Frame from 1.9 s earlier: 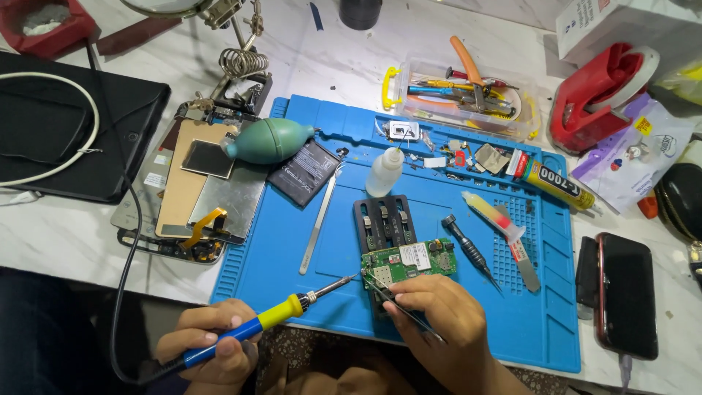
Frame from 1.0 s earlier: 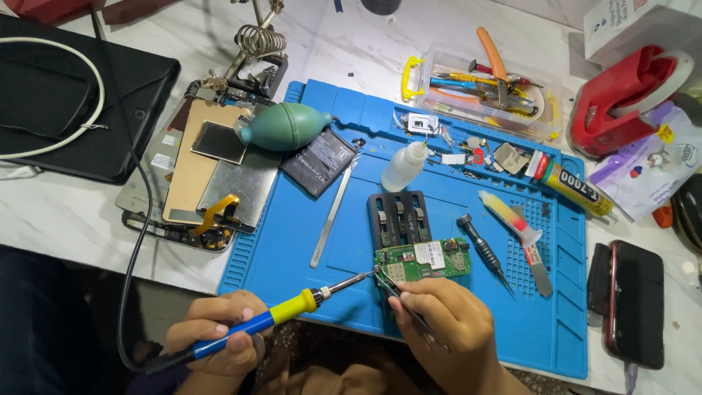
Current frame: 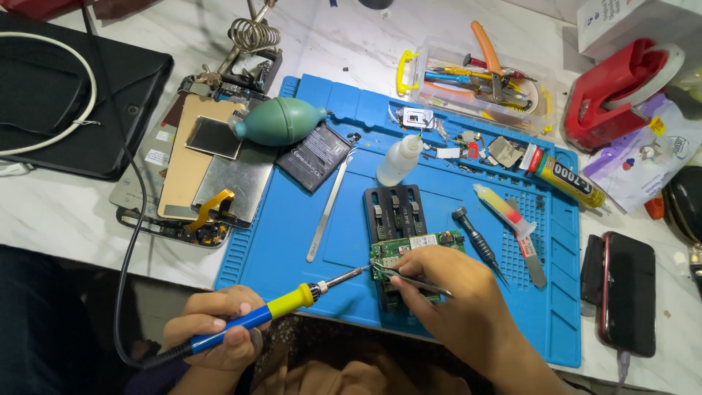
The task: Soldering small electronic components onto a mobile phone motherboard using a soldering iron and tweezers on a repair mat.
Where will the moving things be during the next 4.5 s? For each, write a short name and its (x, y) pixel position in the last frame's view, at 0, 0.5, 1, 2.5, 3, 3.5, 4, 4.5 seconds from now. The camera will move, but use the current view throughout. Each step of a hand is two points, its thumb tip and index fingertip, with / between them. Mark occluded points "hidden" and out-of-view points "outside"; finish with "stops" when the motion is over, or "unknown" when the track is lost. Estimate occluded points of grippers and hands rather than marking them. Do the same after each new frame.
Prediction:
metal tweezers: (414, 281) (415, 266) (423, 263) (440, 274) (441, 270) (445, 269) stops
left hand: (237, 330)/(220, 326) (235, 331)/(218, 327) (235, 332)/(219, 326) (251, 329)/(230, 324) stops
right hand: (396, 279)/(405, 280) (396, 276)/(403, 263) (399, 268)/(407, 261) (416, 276)/(424, 266) (418, 274)/(426, 266) (422, 272)/(429, 266) stops

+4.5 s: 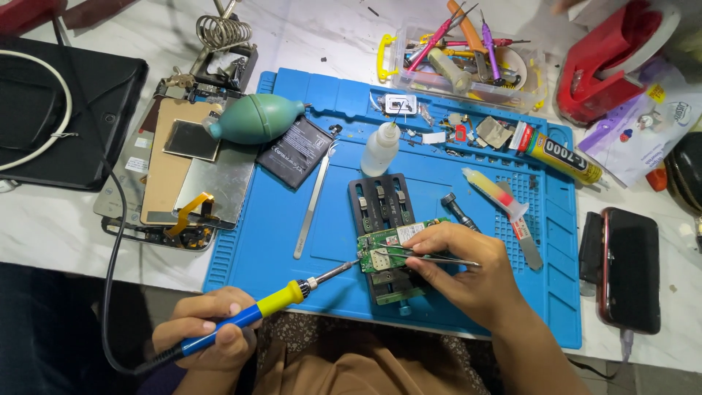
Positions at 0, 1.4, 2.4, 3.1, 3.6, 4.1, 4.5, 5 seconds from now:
blue and yellow soldering iron: (267, 305) (265, 304) (272, 308) (269, 308) (270, 306) (278, 304) (254, 312) (230, 317)
metal tweezers: (432, 258) (433, 258) (437, 261) (437, 261) (440, 263) (440, 263) (441, 263) (455, 272)
left hand: (229, 329)/(208, 327) (226, 332)/(204, 328) (235, 332)/(213, 327) (227, 329)/(205, 320) (233, 330)/(208, 323) (238, 328)/(213, 323) (212, 331)/(189, 322) (181, 340)/(160, 333)
right hand: (409, 261)/(416, 255) (411, 263)/(418, 254) (416, 266)/(422, 256) (416, 265)/(424, 257) (417, 267)/(424, 259) (419, 268)/(427, 259) (420, 265)/(428, 256) (430, 272)/(437, 264)

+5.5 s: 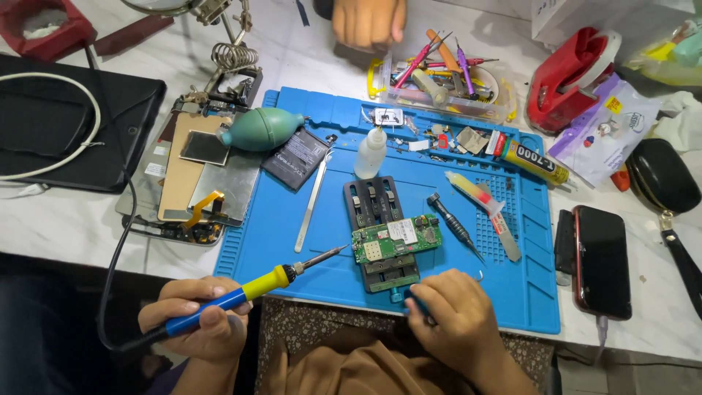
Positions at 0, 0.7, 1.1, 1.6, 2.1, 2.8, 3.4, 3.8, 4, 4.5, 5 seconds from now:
blue and yellow soldering iron: (253, 290) (251, 275) (258, 270) (268, 273) (277, 268) (279, 273) (278, 273) (283, 274) (286, 275) (303, 274) (311, 284)
metal tweezers: (421, 307) (430, 305) (458, 304) (442, 288) hidden hidden hidden hidden hidden hidden hidden
green phone motherboard: (397, 238) (407, 235) (420, 239) (399, 226) (406, 242) (406, 242) (406, 242) (407, 241) (400, 241) (395, 230) (395, 229)
black circuit board holder: (382, 234) (390, 233) (403, 242) (382, 231) (389, 251) (390, 250) (390, 250) (390, 249) (386, 251) (382, 243) (381, 243)
left hand: (210, 307)/(189, 302) (205, 299)/(183, 288) (209, 295)/(199, 276) (220, 292)/(206, 276) (232, 287)/(216, 271) (235, 289)/(220, 274) (235, 289)/(218, 273) (240, 289)/(223, 273) (240, 289)/(232, 273) (266, 286)/(256, 274) (276, 287)/(266, 284)
right hand: (409, 298)/(416, 293) (413, 294)/(424, 290) (445, 295)/(453, 285) (430, 277)/(436, 268) (447, 283)/(452, 272) (448, 278)/(454, 272) (448, 282)/(455, 257) (424, 298)/(446, 252) (426, 294)/(452, 261) (422, 277)/(446, 249) (421, 276)/(445, 249)

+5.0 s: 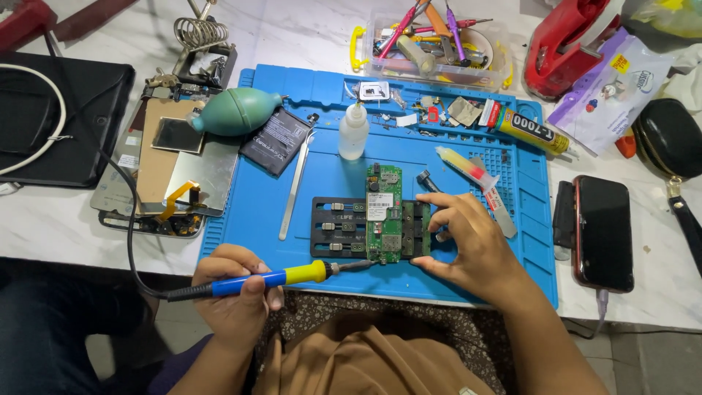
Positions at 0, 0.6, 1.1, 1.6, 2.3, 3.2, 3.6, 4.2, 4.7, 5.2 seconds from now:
blue and yellow soldering iron: (293, 275) (294, 270) (295, 260) (295, 263) (294, 265) stops
left hand: (255, 281)/(246, 278) (262, 278)/(248, 263) (262, 270)/(235, 237) (260, 272)/(242, 247) (259, 277)/(237, 260) (259, 281)/(238, 264) (262, 282)/(240, 265) (260, 282)/(239, 269) stops

